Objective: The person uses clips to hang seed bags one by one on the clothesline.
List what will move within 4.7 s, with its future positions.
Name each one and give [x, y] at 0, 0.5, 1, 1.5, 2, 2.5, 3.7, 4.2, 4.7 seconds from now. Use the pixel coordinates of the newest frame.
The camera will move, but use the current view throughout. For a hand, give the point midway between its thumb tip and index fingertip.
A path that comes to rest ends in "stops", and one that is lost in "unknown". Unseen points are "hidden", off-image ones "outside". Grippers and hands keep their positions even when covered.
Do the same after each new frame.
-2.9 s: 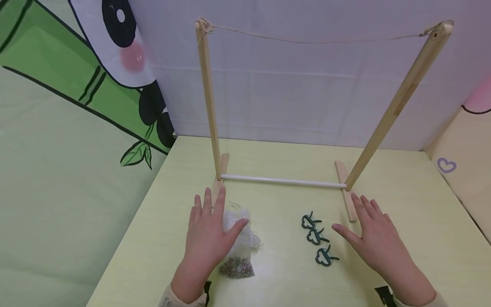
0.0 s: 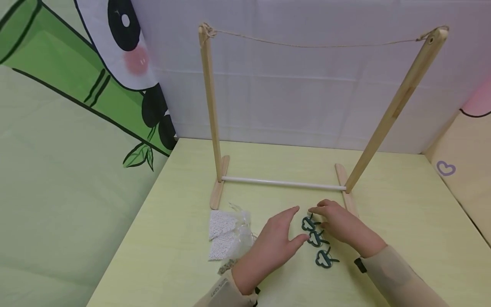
dark green clip: [309, 223] [308, 223] [309, 218] [307, 213] [304, 211] [298, 214] stops
left hand: [296, 220] [296, 222] [293, 220] [290, 216] [291, 214] [292, 213] [295, 210] [290, 211] [285, 209]

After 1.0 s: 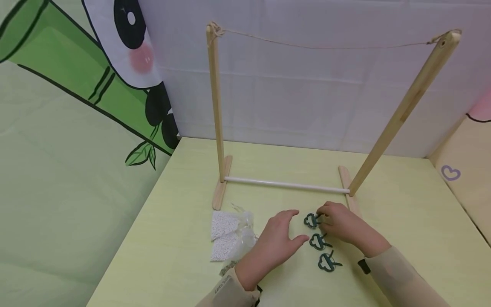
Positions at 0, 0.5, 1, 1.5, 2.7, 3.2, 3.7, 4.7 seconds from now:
dark green clip: [312, 220] [311, 215] [308, 214] [303, 216] [302, 214] stops
left hand: [296, 222] [293, 219] [294, 217] [296, 215] [299, 213] [294, 213] [289, 211] [266, 205]

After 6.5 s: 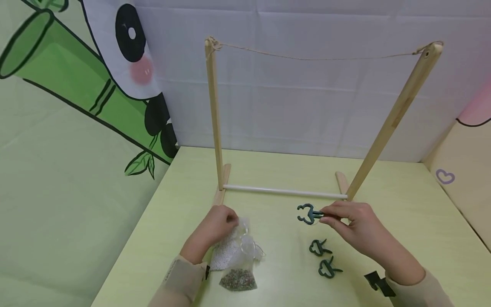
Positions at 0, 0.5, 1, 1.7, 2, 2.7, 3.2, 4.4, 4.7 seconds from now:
dark green clip: [310, 214] [316, 207] [326, 198] [344, 171] [351, 157] [361, 130] [372, 107] [387, 61] [384, 58]
mesh bag of white seeds: [238, 230] [235, 227] [247, 218] [274, 191] [286, 180] [301, 157] [314, 144] [340, 115] [342, 106]
left hand: [232, 221] [229, 215] [239, 202] [264, 176] [275, 166] [288, 145] [301, 131] [324, 100] [327, 93]
right hand: [312, 218] [320, 213] [330, 204] [350, 178] [356, 164] [371, 137] [383, 112] [401, 63] [399, 61]

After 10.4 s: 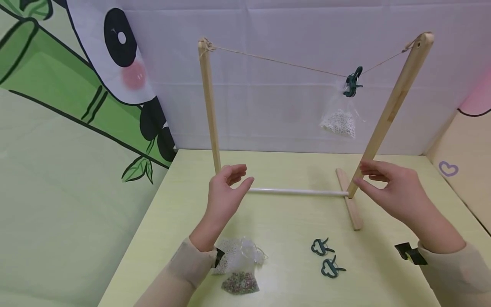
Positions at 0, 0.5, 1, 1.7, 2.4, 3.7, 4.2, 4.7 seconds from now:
left hand: [244, 172] [249, 178] [258, 184] [275, 195] [287, 205] [301, 216] stops
right hand: [349, 174] [344, 181] [336, 195] [324, 215] [318, 233] [318, 245] stops

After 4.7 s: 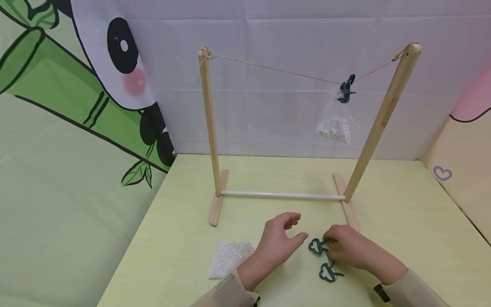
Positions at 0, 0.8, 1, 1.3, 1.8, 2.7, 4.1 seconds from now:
dark green clip: [318, 246] [316, 237] [315, 236] [315, 233] [308, 233] [303, 232] [303, 229]
right hand: [317, 247] [315, 241] [315, 240] [314, 237] [309, 236] [304, 234] [307, 233]

